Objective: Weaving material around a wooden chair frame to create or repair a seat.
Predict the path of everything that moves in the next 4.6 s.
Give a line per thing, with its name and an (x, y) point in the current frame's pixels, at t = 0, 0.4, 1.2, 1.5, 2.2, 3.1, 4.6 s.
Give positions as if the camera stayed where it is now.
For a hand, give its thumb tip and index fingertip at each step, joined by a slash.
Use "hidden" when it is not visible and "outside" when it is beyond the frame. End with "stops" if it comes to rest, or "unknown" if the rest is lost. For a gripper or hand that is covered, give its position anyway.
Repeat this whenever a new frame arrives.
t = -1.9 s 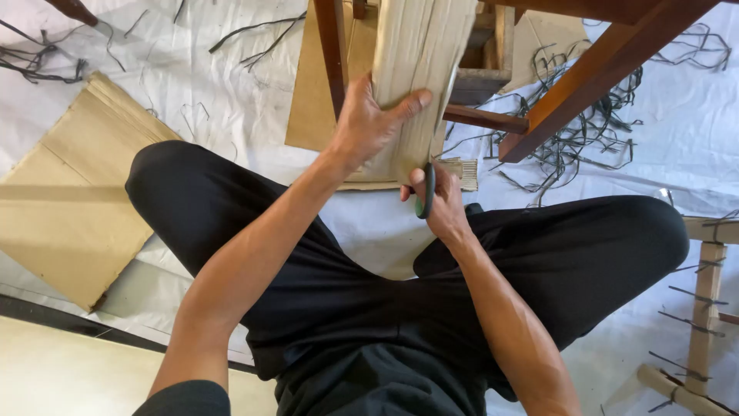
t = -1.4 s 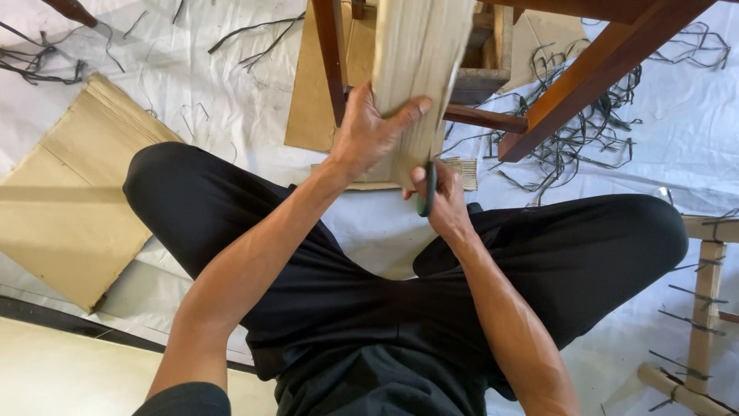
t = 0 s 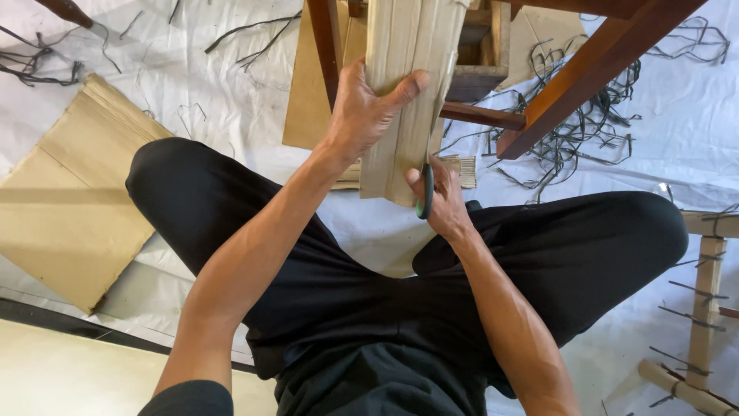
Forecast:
wide folded cardboard strip: (410, 87) (411, 91) (421, 96) (422, 97) (426, 100) (417, 101) (423, 109)
green-handled scissors: (431, 165) (431, 164) (437, 160) (438, 159) (446, 154) (435, 155) (442, 153)
left hand: (426, 79)/(418, 71) (426, 89)/(418, 79) (432, 107)/(425, 94) (432, 105)/(427, 96) (436, 121)/(433, 103) (436, 74)/(431, 68) (437, 105)/(436, 95)
right hand: (408, 170)/(408, 168) (408, 171)/(412, 175) (413, 167)/(412, 165) (414, 164)/(416, 172) (422, 160)/(419, 161) (410, 165)/(415, 174) (420, 161)/(424, 176)

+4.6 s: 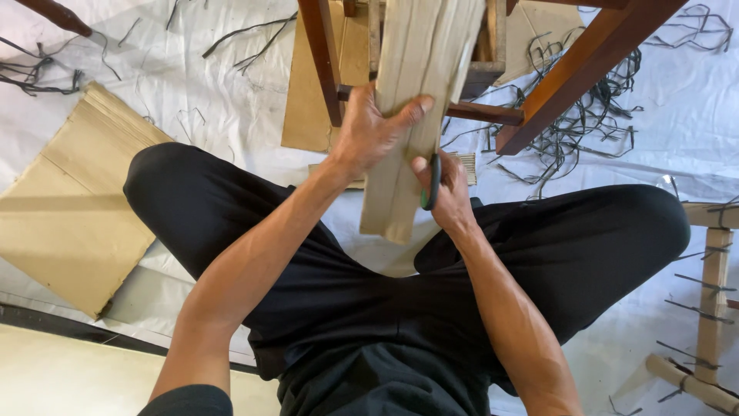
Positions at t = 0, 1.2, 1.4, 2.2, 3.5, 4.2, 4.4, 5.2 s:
wide folded cardboard strip: (416, 106) (416, 103) (418, 109) (417, 109) (424, 115) (413, 112) (415, 120) (414, 128)
green-handled scissors: (438, 150) (435, 146) (439, 150) (438, 148) (451, 141) (436, 144) stops
left hand: (428, 102)/(428, 92) (438, 69)/(430, 68) (439, 80)/(431, 77) (435, 90)/(428, 86) (442, 111)/(440, 107) (434, 70)/(432, 71) (437, 80)/(434, 82) (437, 92)/(435, 92)
right hand: (416, 159)/(421, 174) (410, 156)/(414, 166) (414, 160)/(411, 162) (412, 159)/(414, 162) (426, 152)/(423, 153) (411, 156)/(420, 170) (412, 162)/(425, 177) (415, 158)/(425, 179)

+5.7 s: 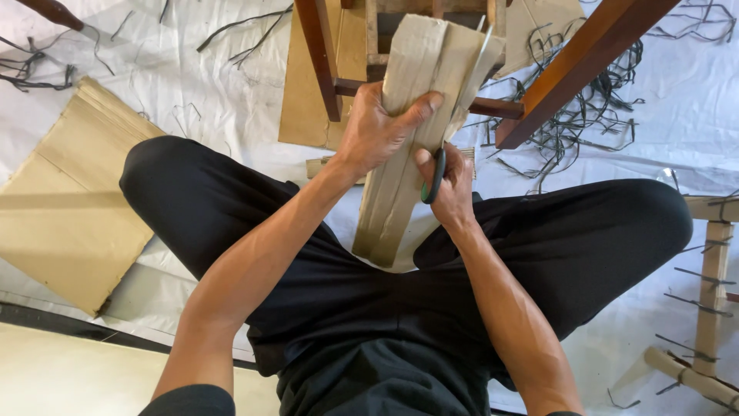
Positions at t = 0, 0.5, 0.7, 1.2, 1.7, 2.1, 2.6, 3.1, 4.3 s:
wide folded cardboard strip: (412, 136) (410, 144) (407, 144) (401, 153) (406, 157) (408, 159) (405, 159) (397, 151) (334, 156)
green-handled scissors: (445, 141) (447, 137) (444, 137) (430, 153) (436, 154) (440, 153) (435, 150) (425, 151) (416, 136)
left hand: (436, 102)/(435, 98) (434, 110)/(432, 107) (431, 107)/(427, 107) (412, 124)/(439, 110) (419, 128)/(431, 118) (419, 133)/(423, 119) (417, 132)/(431, 129) (406, 124)/(418, 108) (334, 132)/(351, 112)
right hand: (420, 151)/(421, 165) (421, 148)/(418, 148) (419, 148)/(417, 154) (409, 176)/(411, 185) (414, 176)/(420, 186) (418, 175)/(417, 175) (414, 169)/(419, 185) (403, 173)/(402, 177) (386, 148)/(393, 144)

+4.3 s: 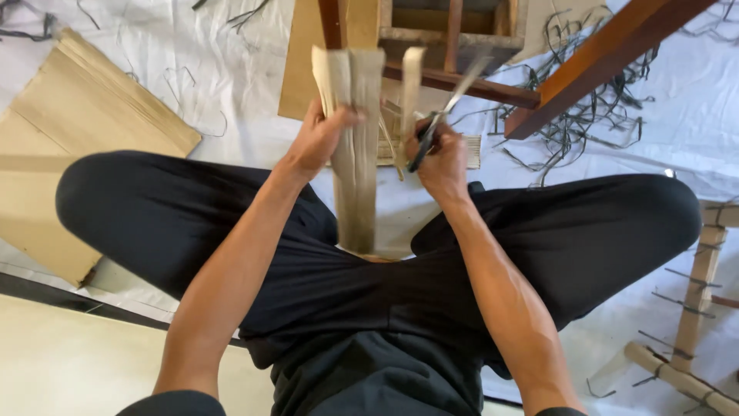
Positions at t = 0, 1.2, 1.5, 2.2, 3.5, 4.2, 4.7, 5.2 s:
wide folded cardboard strip: (354, 144) (351, 172) (349, 175) (357, 186) (380, 201) (367, 196) (384, 190) (377, 183)
green-handled scissors: (436, 122) (335, 140) (393, 188) stops
long bent cardboard offcut: (411, 83) (415, 125) stops
thin cardboard scraps: hidden (371, 113) (371, 113) (377, 133) (528, 352) (519, 354) hidden hidden
left hand: (359, 119)/(377, 96) (341, 129)/(345, 133) (333, 130)/(336, 133) (348, 147)/(349, 148) (379, 171)/(384, 164) (359, 162)/(355, 157) (369, 152)/(371, 146) (364, 145)/(371, 144)
right hand: (409, 138)/(416, 134) (370, 165)/(363, 152) (372, 141)/(372, 129) (385, 160)/(395, 148) (510, 347)/(507, 359) (511, 293)/(514, 291) (454, 160)/(456, 153) (389, 159)/(381, 160)

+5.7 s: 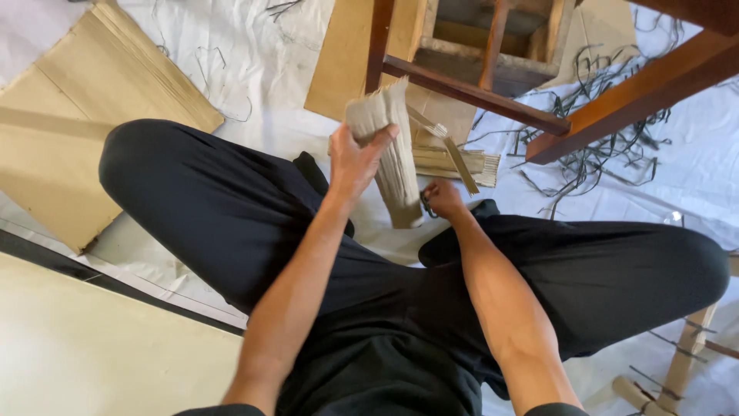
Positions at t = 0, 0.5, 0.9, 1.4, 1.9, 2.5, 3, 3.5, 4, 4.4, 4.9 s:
wide folded cardboard strip: (389, 150) (382, 68) (381, 34) (372, 17) (359, 82) (428, 19) (413, 24) (403, 40) (415, 51) (415, 35) (412, 39)
black tying string: hidden hidden hidden hidden hidden hidden hidden (595, 231) (605, 215) (693, 194) (542, 134)
left hand: (393, 127)/(384, 118) (402, 56)/(394, 34) unknown
right hand: (427, 191)/(428, 191) (393, 89)/(396, 66) (399, 15)/(406, 25) (385, 9)/(397, 22) (382, 93)/(388, 100) (441, 45)/(446, 49) (446, 110)/(448, 90) (594, 213)/(597, 214) (607, 218)/(606, 216) (689, 196)/(696, 220) (550, 131)/(541, 137)

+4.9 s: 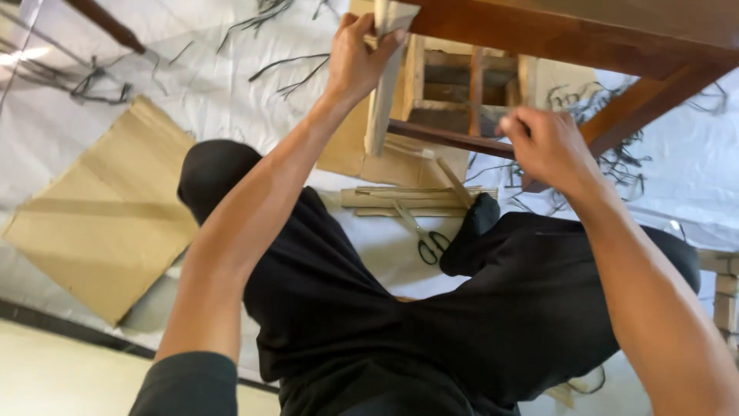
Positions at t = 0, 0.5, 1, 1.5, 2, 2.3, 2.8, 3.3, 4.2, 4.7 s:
black tying string: (501, 127) (431, 40) (443, 82) (430, 57) (429, 37) (412, 35) (408, 35) (403, 29) (391, 19) (390, 29)
left hand: (403, 34)/(385, 31) (397, 43)/(392, 4) (406, 40)/(385, 25) (403, 52)/(381, 21) (403, 45)/outside unknown
right hand: (506, 122)/(503, 131) (440, 44)/(433, 50) (428, 30)/(420, 33) (424, 37)/(418, 45) (427, 39)/(428, 39) (408, 39)/(417, 46) (414, 32)/(422, 49) (408, 34)/(414, 35) (399, 18)/(398, 12) (404, 25)/(398, 22)

